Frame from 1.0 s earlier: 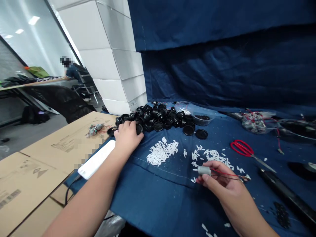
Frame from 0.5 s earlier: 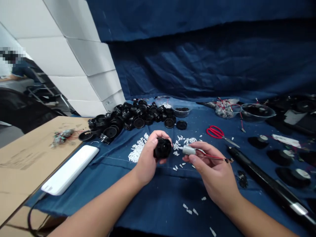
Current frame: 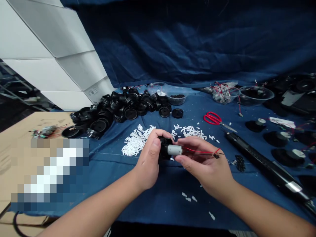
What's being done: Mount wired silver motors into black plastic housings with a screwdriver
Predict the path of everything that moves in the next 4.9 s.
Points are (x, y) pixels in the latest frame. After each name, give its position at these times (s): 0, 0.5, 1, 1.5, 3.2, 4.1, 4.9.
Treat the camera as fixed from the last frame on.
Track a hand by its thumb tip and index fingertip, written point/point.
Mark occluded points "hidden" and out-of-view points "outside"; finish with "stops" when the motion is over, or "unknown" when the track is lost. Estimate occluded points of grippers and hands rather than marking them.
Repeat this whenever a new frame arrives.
wired silver motor: (174, 150) (171, 154) (173, 156) hidden hidden hidden hidden
black plastic housing: (164, 148) (162, 153) (161, 157) (170, 168) (158, 127) (210, 165) (210, 165)
black electric screwdriver: (269, 169) (269, 169) (269, 169) (269, 169) (269, 169) (280, 172) outside
left hand: (156, 138)/(170, 140) (154, 145)/(167, 144) (173, 164)/(171, 142) (186, 188)/(168, 152) (170, 133)/(159, 92) (251, 156)/(262, 154) (237, 155)/(238, 158)
right hand: (176, 159)/(177, 145) (173, 162)/(173, 151) (175, 164)/(174, 150) (179, 176)/(176, 170) (302, 179)/(290, 167) (313, 198)/(283, 181) outside

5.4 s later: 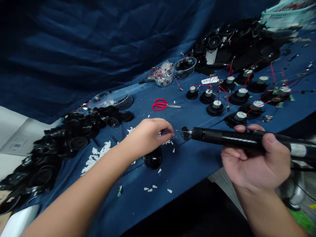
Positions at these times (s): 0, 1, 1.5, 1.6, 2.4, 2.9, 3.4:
black electric screwdriver: (249, 142) (211, 154) (209, 154) (208, 155) (199, 160) (198, 160) (235, 144)
tiny black screw: (174, 132) (153, 165) (154, 164) hidden hidden hidden hidden
left hand: (171, 136)/(173, 137) (151, 168)/(152, 165) (152, 168)/(153, 163) (155, 169)/(152, 157) (159, 171)/(157, 151) stops
right hand: (263, 135)/(252, 129) (235, 141)/(217, 137) (233, 146)/(215, 137) unknown

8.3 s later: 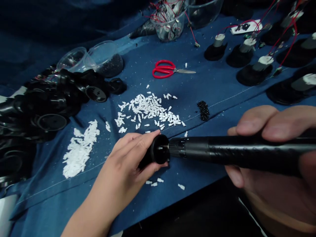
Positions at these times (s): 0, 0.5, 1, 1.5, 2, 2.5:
black plastic housing: (158, 150) (157, 150) (155, 153) (139, 152) hidden hidden
black electric screwdriver: (247, 151) (247, 150) (274, 90) (229, 92) stops
left hand: (162, 161)/(163, 134) (163, 161)/(163, 136) (160, 160)/(159, 137) (148, 159)/(136, 136) unknown

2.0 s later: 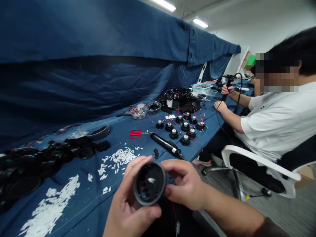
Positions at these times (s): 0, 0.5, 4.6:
black plastic housing: (150, 183) (197, 100) hidden
left hand: (155, 206)/(148, 161) (123, 209)/(123, 193) unknown
right hand: (163, 194)/(157, 176) (198, 102)/(198, 94) outside/(106, 212)

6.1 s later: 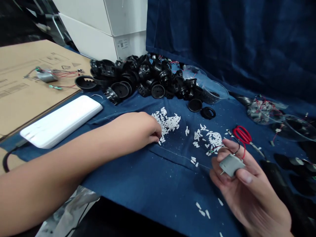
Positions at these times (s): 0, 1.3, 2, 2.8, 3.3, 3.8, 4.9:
wired silver motor: (232, 165) (195, 174) (191, 173) (190, 174) (190, 174) (194, 175) hidden
left hand: (158, 140)/(159, 142) (180, 174)/(181, 176) (178, 174)/(186, 170) (177, 175)/(187, 165) (178, 175)/(188, 166) (187, 175)/(191, 178) unknown
right hand: (238, 166)/(225, 142) (191, 179)/(195, 170) (187, 179)/(192, 170) (182, 178)/(186, 173) (180, 177)/(186, 174) (184, 177)/(198, 180) (180, 178)/(186, 177)

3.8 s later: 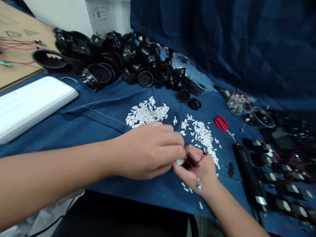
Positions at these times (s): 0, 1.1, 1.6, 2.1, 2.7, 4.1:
wired silver motor: (180, 161) hidden hidden (209, 135) (190, 161) (182, 161)
black plastic housing: hidden hidden hidden (190, 90) (161, 166) (169, 171)
small white plastic shaft tip: hidden hidden hidden (201, 133) (180, 164) hidden
right hand: (171, 164)/(183, 165) (167, 164)/(173, 164) (164, 165)/(169, 159) (210, 136)/(203, 129) (192, 167)/(191, 154) (179, 169)/(173, 157)

